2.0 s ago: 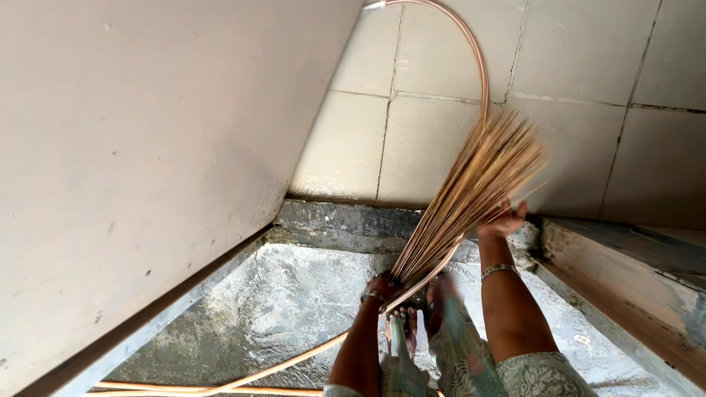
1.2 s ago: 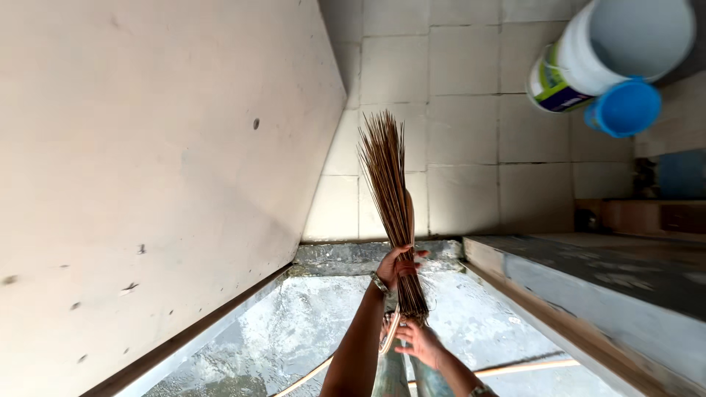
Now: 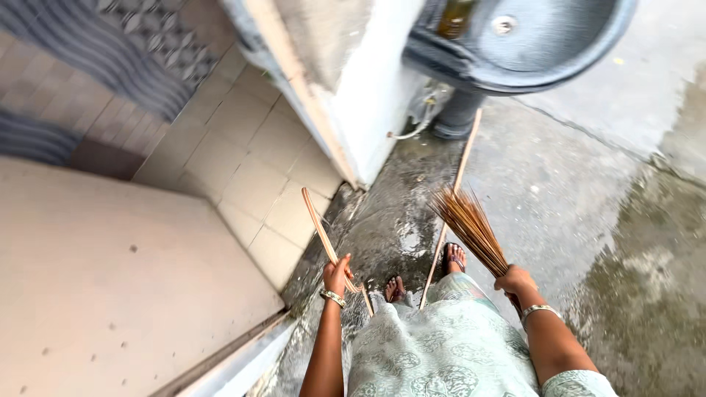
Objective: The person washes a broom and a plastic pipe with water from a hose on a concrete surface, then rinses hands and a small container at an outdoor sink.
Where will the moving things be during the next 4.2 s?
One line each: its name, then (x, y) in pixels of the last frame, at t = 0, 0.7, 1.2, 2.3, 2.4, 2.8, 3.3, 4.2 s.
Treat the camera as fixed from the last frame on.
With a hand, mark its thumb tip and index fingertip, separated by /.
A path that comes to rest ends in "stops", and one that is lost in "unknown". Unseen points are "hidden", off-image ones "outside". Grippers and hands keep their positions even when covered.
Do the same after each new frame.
stick broom: (480, 240) (671, 286) outside outside outside outside outside outside
orange plastic hose: (329, 248) (537, 174) (625, 86) outside outside outside outside outside
left hand: (348, 250)/(347, 262) (541, 184)/(527, 202) (638, 85)/(615, 105) outside outside outside outside outside
right hand: (493, 287)/(503, 277) (662, 334)/(675, 336) (702, 234)/outside outside outside outside outside outside

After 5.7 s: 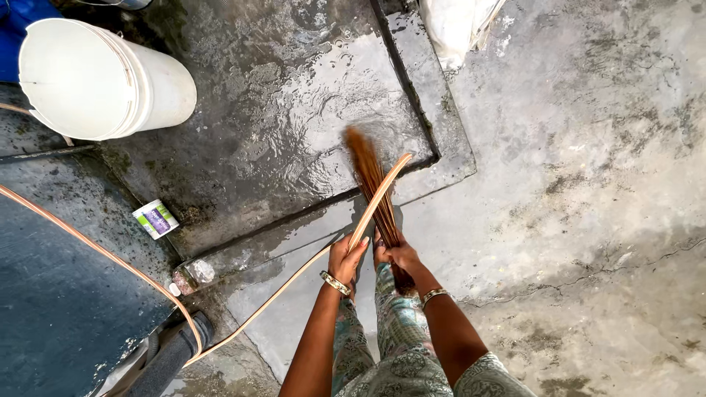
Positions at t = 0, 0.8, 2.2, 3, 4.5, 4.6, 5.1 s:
stick broom: (377, 201) (319, 272) (360, 115) (304, 14) (311, 6) stops
orange plastic hose: (362, 226) (330, 261) (296, 142) (257, 10) outside outside outside
left hand: (365, 239)/(361, 250) (326, 272)/(324, 261) (306, 152)/(312, 164) (263, 22)/(265, 40) outside outside outside/(273, 1)
right hand: (384, 253)/(396, 227) (344, 303)/(355, 272) (371, 166)/(386, 134) (317, 84)/(335, 55) outside outside outside

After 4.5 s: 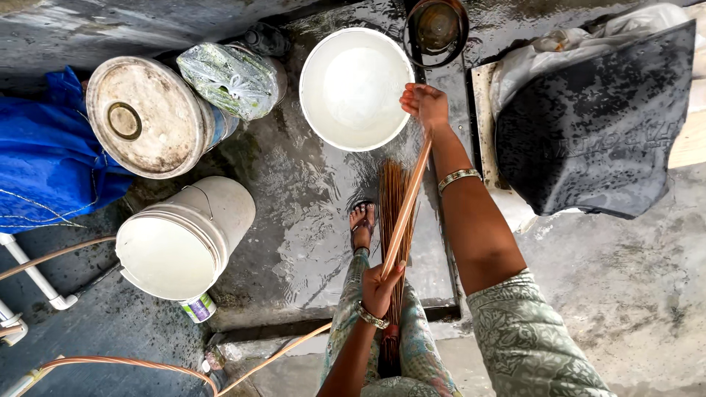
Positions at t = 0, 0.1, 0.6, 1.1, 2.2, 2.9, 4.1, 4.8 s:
orange plastic hose: (394, 248) (388, 248) (370, 253) (378, 264) (369, 241) (363, 263) (371, 276) (367, 255)
white plastic bucket: (357, 89) (357, 89) (379, 104) (407, 117) (490, 183) (417, 148) (368, 114) (453, 193)
left hand: (399, 267)/(397, 280) (393, 264)/(392, 276) (374, 267)/(365, 289) (382, 285)/(374, 305) (375, 255)/(364, 275) (370, 280)/(357, 298) (375, 299)/(364, 315) (376, 270)/(368, 278)
right hand: (420, 89)/(408, 89) (400, 94)/(395, 96) (392, 142)/(391, 136) (427, 176)/(422, 172) (438, 168)/(444, 154) (405, 189)/(411, 170) (410, 151)/(407, 158) (449, 193)/(444, 181)

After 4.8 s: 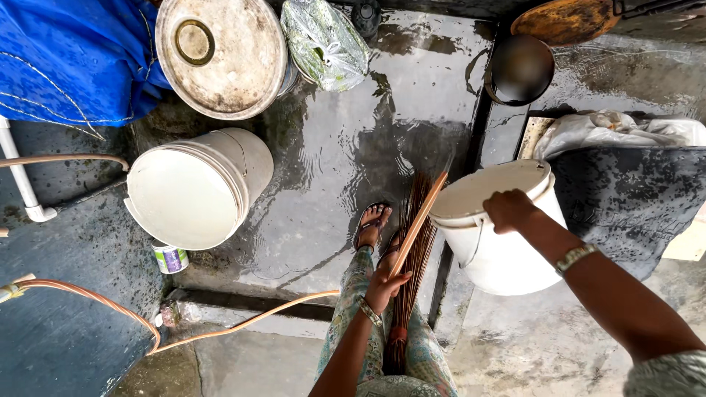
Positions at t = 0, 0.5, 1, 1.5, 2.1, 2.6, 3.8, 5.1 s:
stick broom: (409, 270) (409, 270) (409, 270) (413, 258) (403, 261) (349, 272) hidden (333, 265)
orange plastic hose: (400, 259) (377, 250) (371, 251) (377, 253) (319, 261) (265, 287) (275, 309) (281, 277)
white plastic bucket: (499, 226) (497, 154) (448, 114) (448, 94) stops
white plastic bucket with chipped rim: (196, 190) (196, 190) (196, 190) (196, 190) (196, 190) (196, 190) (306, 255) (382, 237)
left hand: (407, 276)/(396, 282) (392, 270)/(383, 287) (388, 270)/(386, 281) (391, 273)/(383, 288) (337, 266)/(336, 280) (277, 290)/(275, 309) (276, 328)/(276, 345) (290, 292)/(281, 311)
right hand: (500, 226)/(495, 213) (434, 155)/(437, 139) (434, 163)/(444, 150) (394, 271)/(425, 246) (389, 315)/(416, 282) (327, 330)/(339, 296) (338, 299)/(338, 295) (388, 245)/(387, 237)

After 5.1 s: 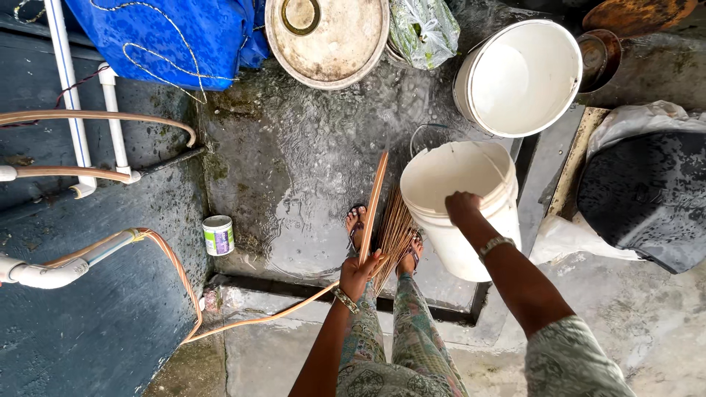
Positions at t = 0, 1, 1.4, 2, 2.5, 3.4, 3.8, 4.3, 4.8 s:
stick broom: (393, 237) (393, 237) (393, 237) (396, 247) (406, 245) (361, 277) (374, 296) stops
orange plastic hose: (366, 240) (410, 305) (375, 321) (336, 318) (292, 312) (299, 318) (298, 328) (297, 329) (316, 318)
white plastic bucket with chipped rim: (461, 206) (522, 155) stops
small white container with green and purple label: (218, 235) (218, 235) (218, 235) (218, 235) (218, 235) (218, 235) (218, 235) (252, 230) (299, 201)
left hand: (376, 255)/(366, 275) (419, 320)/(407, 340) (379, 332)/(374, 355) (331, 330)/(332, 345) (290, 322)/(303, 341) (303, 327)/(318, 332) (298, 330)/(308, 335) (296, 332)/(306, 338) (319, 326)/(325, 335)
right hand: (458, 219)/(455, 211) (456, 225)/(462, 213) (415, 211)/(413, 207) (372, 294)/(379, 288) (382, 290)/(390, 286) (354, 288)/(366, 280) (231, 229)/(218, 207) (276, 234)/(269, 235) (316, 216)/(310, 213)

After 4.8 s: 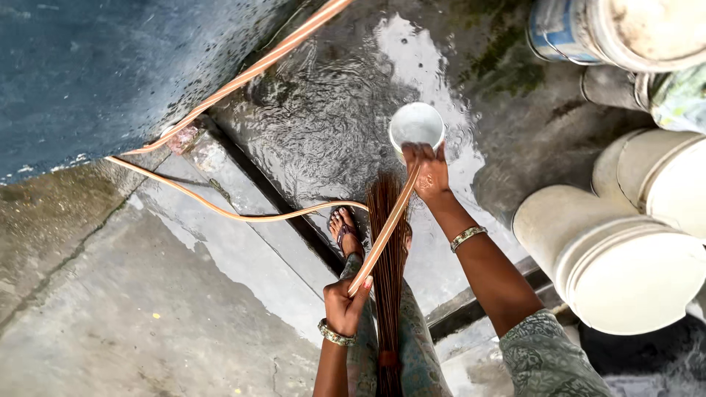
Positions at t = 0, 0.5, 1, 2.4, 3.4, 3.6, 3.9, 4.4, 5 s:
stick broom: (387, 281) (387, 281) (387, 281) (387, 281) (474, 250) (535, 232) (538, 196) (548, 205) (532, 181)
orange plastic hose: (366, 268) (413, 294) (430, 289) (402, 268) (519, 212) (652, 177) outside outside outside
small white container with green and purple label: (417, 130) (477, 182) (490, 180) (582, 293) (623, 248) stops
left hand: (368, 279)/(362, 293) (418, 303)/(398, 321) (434, 302)/(411, 315) (400, 286)/(384, 309) (520, 229)/(488, 249) (651, 191)/(594, 216) outside outside outside
right hand: (408, 159)/(404, 149) (510, 188)/(506, 181) (531, 185)/(503, 176) (617, 315)/(592, 288) (471, 301)/(477, 289) (517, 260)/(522, 258) (527, 212)/(520, 214) (537, 225)/(533, 227) (520, 198)/(521, 202)

